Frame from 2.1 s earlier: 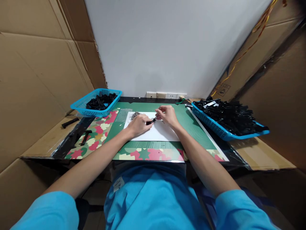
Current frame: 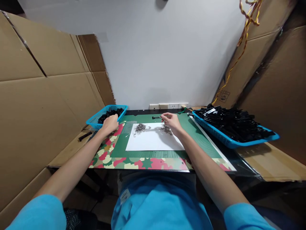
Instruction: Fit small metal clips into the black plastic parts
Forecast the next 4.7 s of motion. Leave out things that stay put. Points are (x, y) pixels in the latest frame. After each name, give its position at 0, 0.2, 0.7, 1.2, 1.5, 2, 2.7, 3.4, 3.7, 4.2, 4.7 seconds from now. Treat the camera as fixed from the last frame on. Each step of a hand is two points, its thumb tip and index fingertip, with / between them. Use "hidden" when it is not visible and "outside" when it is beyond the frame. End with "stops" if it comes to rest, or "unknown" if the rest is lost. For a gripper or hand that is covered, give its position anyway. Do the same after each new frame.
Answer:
small blue basket partly filled with black parts: (108, 116) (108, 117) (119, 112) (128, 110) (127, 110) (130, 109) (141, 106) (142, 105) stops
black plastic part: (157, 118) (156, 118) (155, 121) (154, 122) (153, 124) (153, 125) (149, 128) (148, 129) (150, 126) (148, 130) (149, 129)
left hand: (118, 122)/(117, 121) (115, 123)/(116, 121) (113, 124)/(116, 122) (115, 122)/(120, 120) (115, 123)/(120, 121) (118, 122)/(122, 121) (129, 118)/(133, 117) (137, 119)/(137, 117) (140, 118)/(137, 117) stops
right hand: (160, 115)/(161, 116) (160, 116)/(161, 117) (158, 118)/(159, 119) (157, 119)/(158, 121) (156, 120)/(157, 122) (156, 121)/(156, 123) (152, 125)/(153, 126) stops

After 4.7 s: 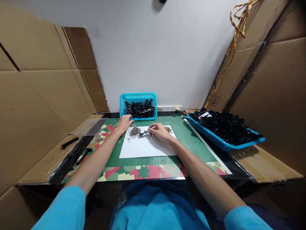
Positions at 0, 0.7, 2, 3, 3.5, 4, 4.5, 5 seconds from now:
black plastic part: (144, 133) (145, 125) (132, 118) (135, 121) stops
left hand: (134, 120)/(133, 118) (146, 127)/(147, 125) (134, 117)/(132, 123) (138, 120)/(139, 124) stops
right hand: (148, 129)/(149, 131) (149, 123)/(149, 122) (151, 131)/(148, 131) (144, 135)/(140, 134) (143, 136)/(140, 135) (142, 137)/(140, 137) (144, 138)/(143, 139) (147, 138)/(142, 138)

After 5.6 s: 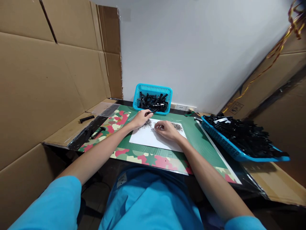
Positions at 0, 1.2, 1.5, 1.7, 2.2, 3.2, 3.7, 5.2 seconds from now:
black plastic part: (150, 112) (150, 112) (150, 112) (150, 111) (150, 112) (153, 119) (153, 119) (156, 123)
left hand: (153, 113)/(152, 116) (153, 113)/(153, 112) (153, 113)/(153, 112) (153, 113)/(153, 111) (153, 113)/(154, 112) (156, 117)/(156, 119) (156, 117)/(155, 119) (160, 117)/(156, 119)
right hand: (157, 129)/(154, 129) (153, 128)/(153, 129) (153, 127)/(154, 128) (154, 126)/(153, 128) (154, 126)/(154, 128) (156, 119)/(157, 122) (156, 119)/(158, 121) (158, 118)/(159, 120)

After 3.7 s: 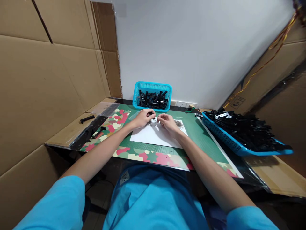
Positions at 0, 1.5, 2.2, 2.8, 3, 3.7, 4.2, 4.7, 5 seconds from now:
black plastic part: (153, 117) (156, 121) (157, 122) (157, 121) (156, 120) (157, 121) (158, 117) (158, 116) (160, 115)
left hand: (156, 115)/(155, 117) (160, 115)/(156, 117) (159, 115)/(157, 119) (157, 110)/(157, 121) (157, 110)/(157, 121) (158, 111)/(158, 120) (155, 107)/(156, 115) (156, 108)/(157, 114) (160, 116)/(158, 114)
right hand: (156, 116)/(158, 119) (158, 116)/(159, 117) (158, 116)/(159, 118) (158, 114)/(158, 116) (158, 114)/(159, 116) (157, 116)/(157, 117) (158, 114)/(155, 111) (160, 116)/(159, 117) (164, 115)/(163, 116)

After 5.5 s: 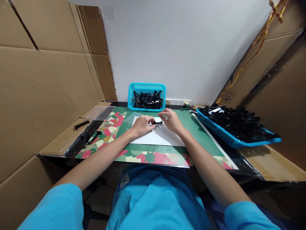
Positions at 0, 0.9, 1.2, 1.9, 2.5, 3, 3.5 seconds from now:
black plastic part: (157, 123) (155, 124) (155, 125) (154, 124) (144, 106) hidden hidden
left hand: (155, 125)/(155, 124) (155, 128)/(154, 128) (156, 127)/(154, 128) (155, 127)/(154, 127) (142, 108)/(142, 105) (133, 104)/(132, 102) (133, 107)/(134, 104)
right hand: (159, 115)/(157, 116) (154, 116)/(156, 120) (156, 116)/(157, 121) (156, 116)/(159, 122) (162, 112)/(161, 114) (160, 115)/(159, 118) (164, 111)/(162, 115)

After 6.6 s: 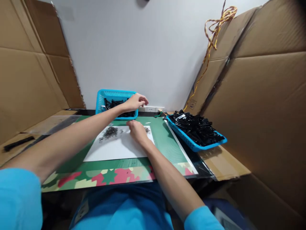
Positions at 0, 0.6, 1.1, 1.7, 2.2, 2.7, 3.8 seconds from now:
black plastic part: hidden hidden hidden hidden (110, 122) (113, 125) (116, 129)
left hand: (144, 104)/(148, 104) (96, 110)/(99, 109) (106, 112)/(104, 114) (107, 108)/(103, 110) (114, 115)/(112, 118) (116, 120)/(120, 122) (121, 125)/(119, 129)
right hand: (131, 127)/(126, 128) (121, 135)/(122, 134) (123, 135)/(123, 134) (124, 134)/(124, 133) (125, 137)/(126, 136) (124, 122)/(129, 125) (120, 126)/(123, 127)

